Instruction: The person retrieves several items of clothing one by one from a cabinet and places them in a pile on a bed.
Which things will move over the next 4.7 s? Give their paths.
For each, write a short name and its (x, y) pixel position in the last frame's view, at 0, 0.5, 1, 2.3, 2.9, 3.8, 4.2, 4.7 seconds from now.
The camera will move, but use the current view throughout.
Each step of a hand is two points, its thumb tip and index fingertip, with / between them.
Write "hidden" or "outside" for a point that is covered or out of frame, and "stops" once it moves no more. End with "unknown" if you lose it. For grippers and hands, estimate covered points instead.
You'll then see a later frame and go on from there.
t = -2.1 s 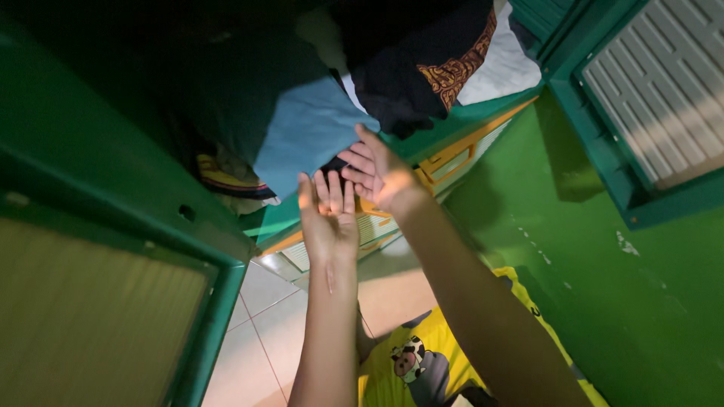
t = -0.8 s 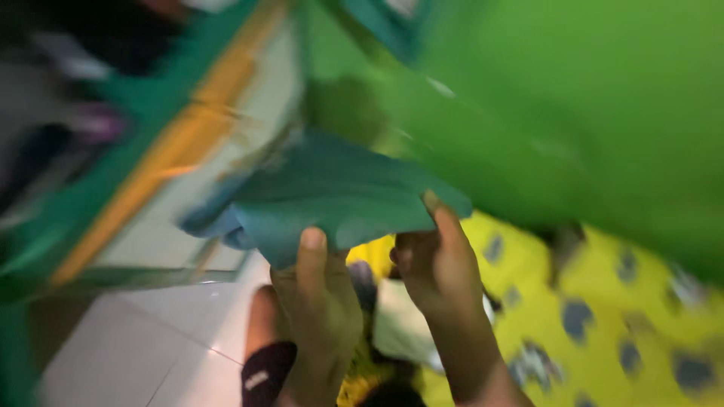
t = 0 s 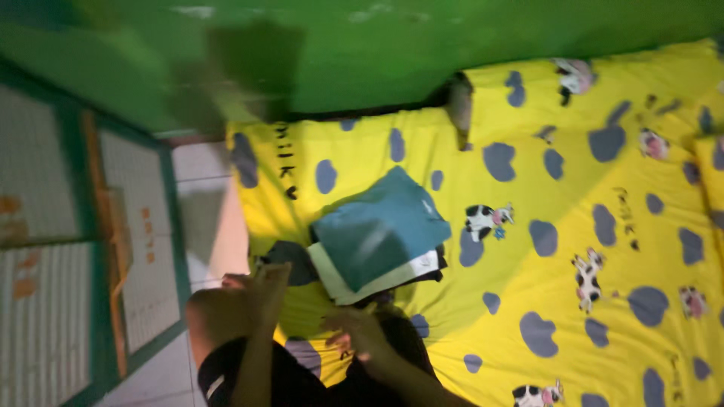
stack of folded grey, navy and yellow clothes: outside outside outside outside outside outside outside (371, 230)
left hand: (281, 270)/(280, 273) (12, 362)/(20, 348) outside outside outside outside outside (257, 302)/(257, 295)
right hand: (337, 321)/(328, 323) (109, 296)/(108, 309) outside outside outside outside outside (420, 237)/(399, 229)

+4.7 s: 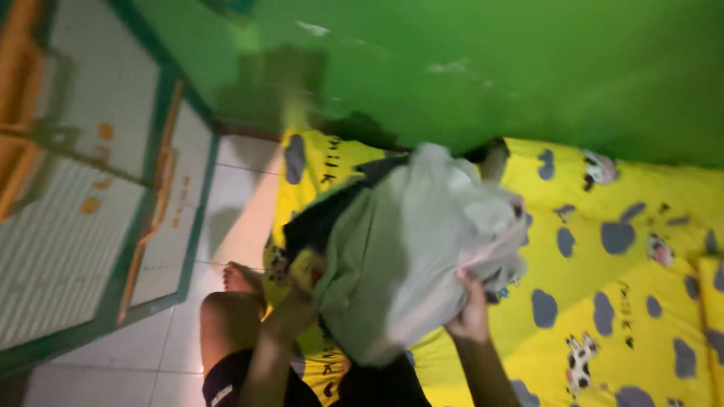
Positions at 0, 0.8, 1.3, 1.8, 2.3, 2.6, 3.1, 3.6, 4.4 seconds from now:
stack of folded grey, navy and yellow clothes: (413, 254) (397, 251) stops
black garment with orange pattern: outside outside outside outside outside outside outside (97, 128) (410, 277)
left hand: (291, 287)/(289, 281) (343, 299)/(338, 269) (86, 323)/(113, 244) outside outside outside outside (154, 171)/(142, 150) (385, 300)/(375, 271)
right hand: (460, 272)/(440, 261) (451, 277)/(400, 249) (251, 212)/(195, 191) outside outside outside outside (214, 200)/(203, 157) (450, 308)/(459, 294)

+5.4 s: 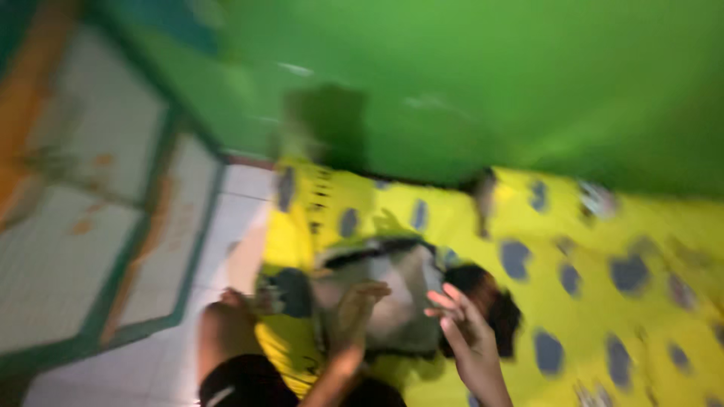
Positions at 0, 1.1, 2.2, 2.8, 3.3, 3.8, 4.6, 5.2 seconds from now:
blue-grey garment: hidden hidden hidden outside outside (153, 188) (435, 296) (420, 274)
left hand: (371, 295)/(377, 286) outside outside outside outside (272, 306)/(266, 268) (397, 323)/(377, 242) (409, 280)/(392, 265)
right hand: (444, 318)/(449, 287) outside outside outside outside (268, 211)/(253, 195) (457, 284)/(416, 269) (502, 301)/(444, 272)

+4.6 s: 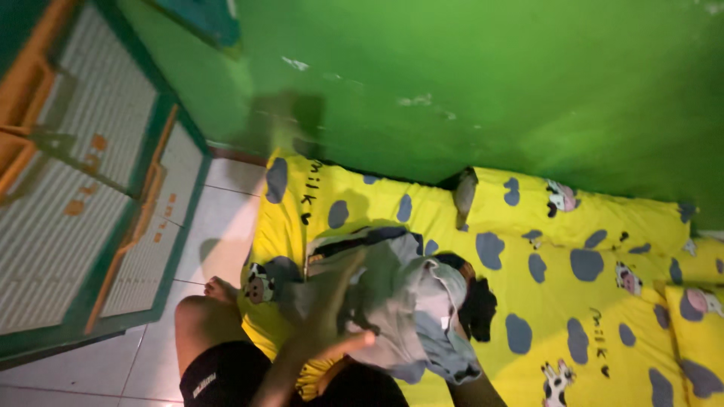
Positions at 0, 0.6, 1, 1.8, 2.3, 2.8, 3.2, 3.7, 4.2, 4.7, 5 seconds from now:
blue-grey garment: (407, 317) (394, 294) (524, 276) (395, 304) (402, 272) (402, 272) (402, 272) hidden hidden hidden hidden
left hand: (371, 343)/(353, 260) (384, 299)/(369, 282) (521, 292)/(504, 265) (363, 345)/(357, 330) (375, 296)/(374, 263) (349, 306)/(352, 290) (293, 305)/(299, 285) (132, 242)/(123, 219) outside outside outside
right hand: (431, 301)/(394, 285) (476, 318)/(420, 288) (562, 296)/(531, 271) (395, 350)/(390, 345) (425, 311)/(440, 300) (383, 314)/(381, 296) (358, 291)/(344, 272) (172, 220)/(165, 197) outside outside outside

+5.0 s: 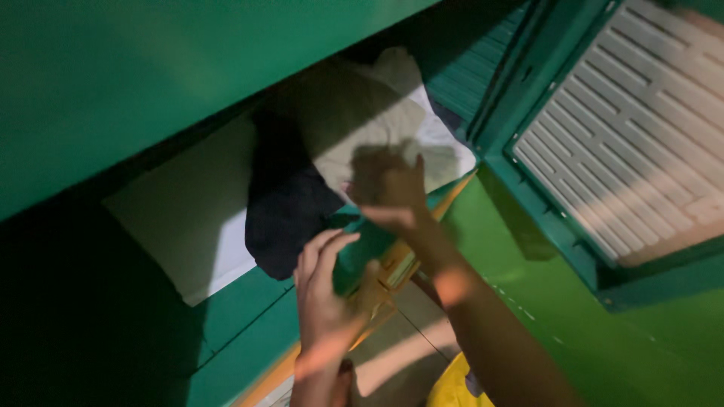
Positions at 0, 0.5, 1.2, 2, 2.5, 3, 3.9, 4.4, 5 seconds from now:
plain dark navy garment: (285, 203) (285, 203) (285, 203) (285, 203) (285, 203) (285, 203) (288, 234) (328, 226) (369, 221)
stack of olive and white clothes: (379, 127) (367, 130) (374, 125) (368, 123) (366, 118) (415, 125) (384, 197) (406, 202) (417, 222)
left hand: (373, 265)/(355, 237) (393, 195)/(389, 149) (394, 149)/(372, 132) (385, 128)/(368, 118) (378, 127)/(355, 118) (408, 143)/(390, 117) (307, 225)/(286, 204) (336, 134)/(322, 110) (355, 240)/(332, 212)
right hand: (353, 192)/(360, 165) (415, 184)/(480, 156) (481, 147)/(472, 134) (415, 180)/(410, 146) (409, 168)/(412, 140) (431, 192)/(443, 166) (427, 248)/(417, 244) (432, 251)/(427, 242) (442, 246)/(428, 245)

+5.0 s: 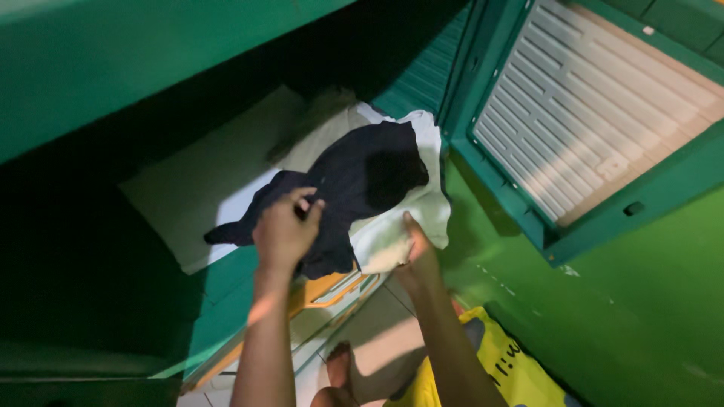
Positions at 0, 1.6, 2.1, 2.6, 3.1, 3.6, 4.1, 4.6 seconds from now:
stack of olive and white clothes: (390, 198) (389, 165) outside outside outside stops
left hand: (327, 208)/(306, 186) (454, 232)/(478, 200) outside outside outside outside outside outside
right hand: (409, 215)/(397, 215) (391, 202)/(408, 179) outside outside outside outside outside outside

